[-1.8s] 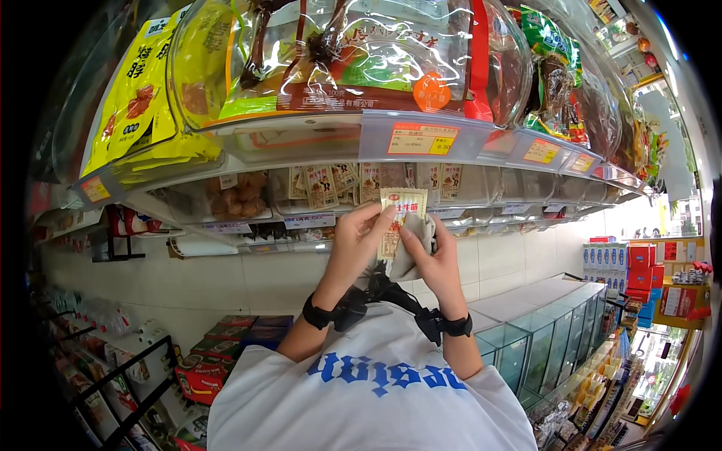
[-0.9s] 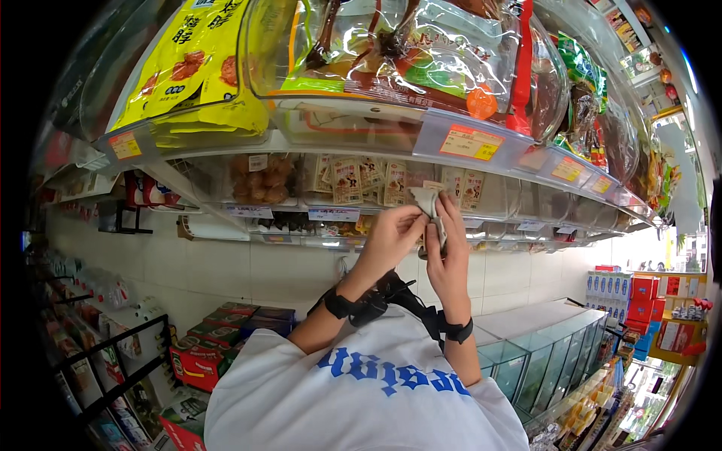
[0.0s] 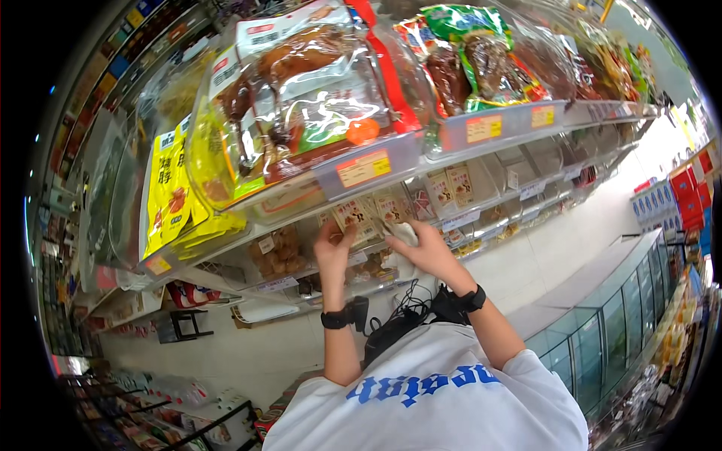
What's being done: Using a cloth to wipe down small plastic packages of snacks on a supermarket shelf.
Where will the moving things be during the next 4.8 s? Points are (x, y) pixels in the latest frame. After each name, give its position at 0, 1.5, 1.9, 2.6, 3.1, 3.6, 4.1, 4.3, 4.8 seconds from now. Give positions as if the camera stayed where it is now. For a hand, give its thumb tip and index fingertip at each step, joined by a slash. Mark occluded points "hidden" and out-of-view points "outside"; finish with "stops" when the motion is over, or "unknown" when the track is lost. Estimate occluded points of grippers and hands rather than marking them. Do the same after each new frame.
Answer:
grey-white wiping cloth: (404, 233) hidden (469, 171) (469, 212) (463, 226) (465, 244) (489, 261) (538, 264) (565, 258)
small cream snack packet: hidden hidden hidden (454, 194) (436, 231) (450, 230) (494, 220) (503, 229) (549, 268)
left hand: (356, 225)/(346, 215) (448, 192)/(442, 177) (445, 185)/(443, 169) (458, 193)/(450, 174) (426, 220)/(425, 216) (438, 226)/(436, 224) (473, 205)/(494, 210) (489, 213)/(493, 233) (551, 248)/(542, 268)
right hand: (390, 237)/(398, 227) (444, 176)/(444, 170) (465, 171)/(467, 151) (462, 203)/(456, 197) (454, 211)/(452, 205) (467, 223)/(463, 217) (495, 266)/(490, 241) (541, 256)/(545, 233) (574, 244)/(557, 233)

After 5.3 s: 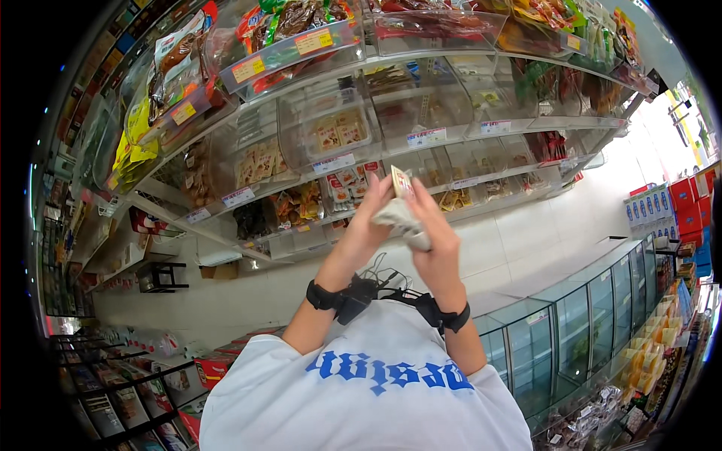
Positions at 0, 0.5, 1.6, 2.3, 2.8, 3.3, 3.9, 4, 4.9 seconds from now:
grey-white wiping cloth: (403, 222) (385, 181) (323, 165) (332, 170) (406, 205) (334, 214) (281, 164) (277, 180) (300, 175)
small cream snack packet: (402, 187) (378, 209) (313, 174) (331, 209) (370, 209) (339, 177) (284, 165) (281, 160) (272, 157)
left hand: (370, 175)/(402, 173) (373, 183)/(394, 172) (297, 177)/(305, 175) (320, 169)/(352, 166) (377, 197)/(361, 171) (323, 167)/(345, 159) (264, 153)/(296, 144) (257, 154)/(283, 143) (265, 153)/(274, 148)
right hand: (409, 226)/(408, 192) (385, 183)/(405, 145) (314, 156)/(316, 162) (336, 184)/(341, 147) (393, 201)/(393, 199) (349, 222)/(332, 192) (286, 172)/(281, 149) (277, 182)/(271, 161) (296, 156)/(297, 167)

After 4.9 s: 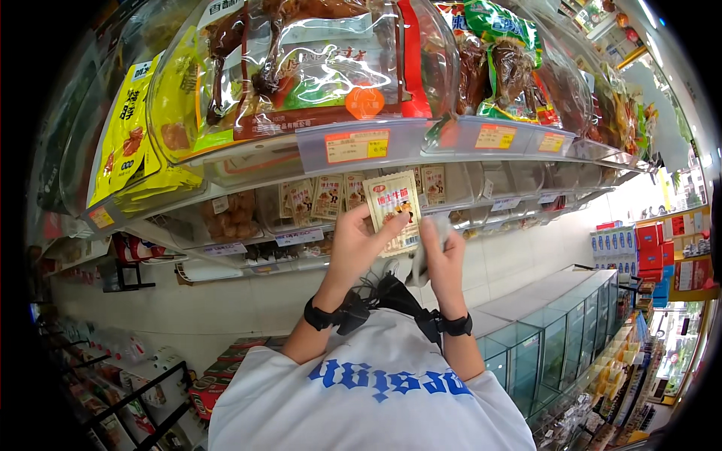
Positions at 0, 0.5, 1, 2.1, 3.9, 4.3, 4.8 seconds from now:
grey-white wiping cloth: (429, 242) (451, 236) (383, 221) (372, 244) hidden (434, 176) (478, 218)
small cream snack packet: (393, 211) (428, 256) (392, 210) (350, 198) (361, 195) stops
small cream snack packet: hidden hidden hidden hidden (411, 182) (429, 193) (434, 217)
left hand: (401, 214)/(403, 204) (428, 266)/(426, 260) (383, 225)/(395, 224) (341, 217)/(335, 189) (435, 229)/(431, 204) (427, 203)/(421, 177) (438, 227)/(435, 218)
right hand: (428, 220)/(419, 228) (452, 215)/(444, 225) (396, 236)/(393, 207) (354, 221)/(358, 214) (427, 184)/(421, 171) (449, 185)/(444, 163) (499, 213)/(481, 202)

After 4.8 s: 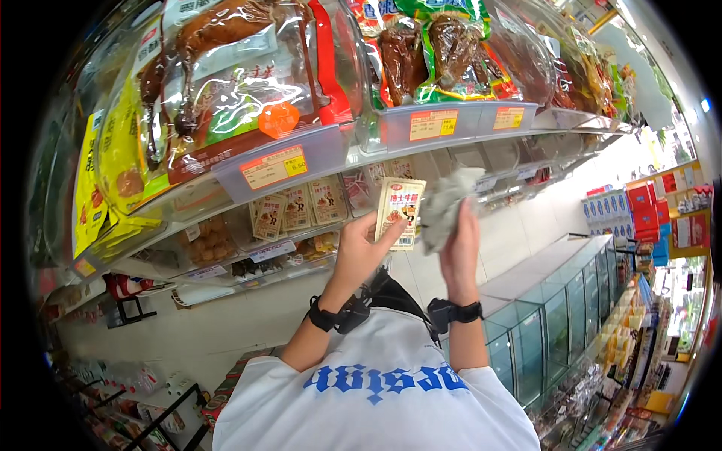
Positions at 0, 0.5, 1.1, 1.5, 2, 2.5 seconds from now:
grey-white wiping cloth: (447, 207) (448, 212) (511, 228) (473, 235) (502, 254) (506, 234)
small cream snack packet: (399, 213) (429, 247) (487, 238) (470, 247) (482, 248) (478, 221)
left hand: (404, 223)/(401, 214) (430, 261)/(428, 251) (463, 251)/(453, 240) (467, 228)/(471, 238) (486, 240)/(480, 223) (469, 218)/(449, 189)
right hand: (469, 199)/(448, 189) (468, 209)/(435, 215) (499, 234)/(494, 224) (467, 255)/(481, 218) (492, 249)/(486, 243) (491, 240)/(491, 223)

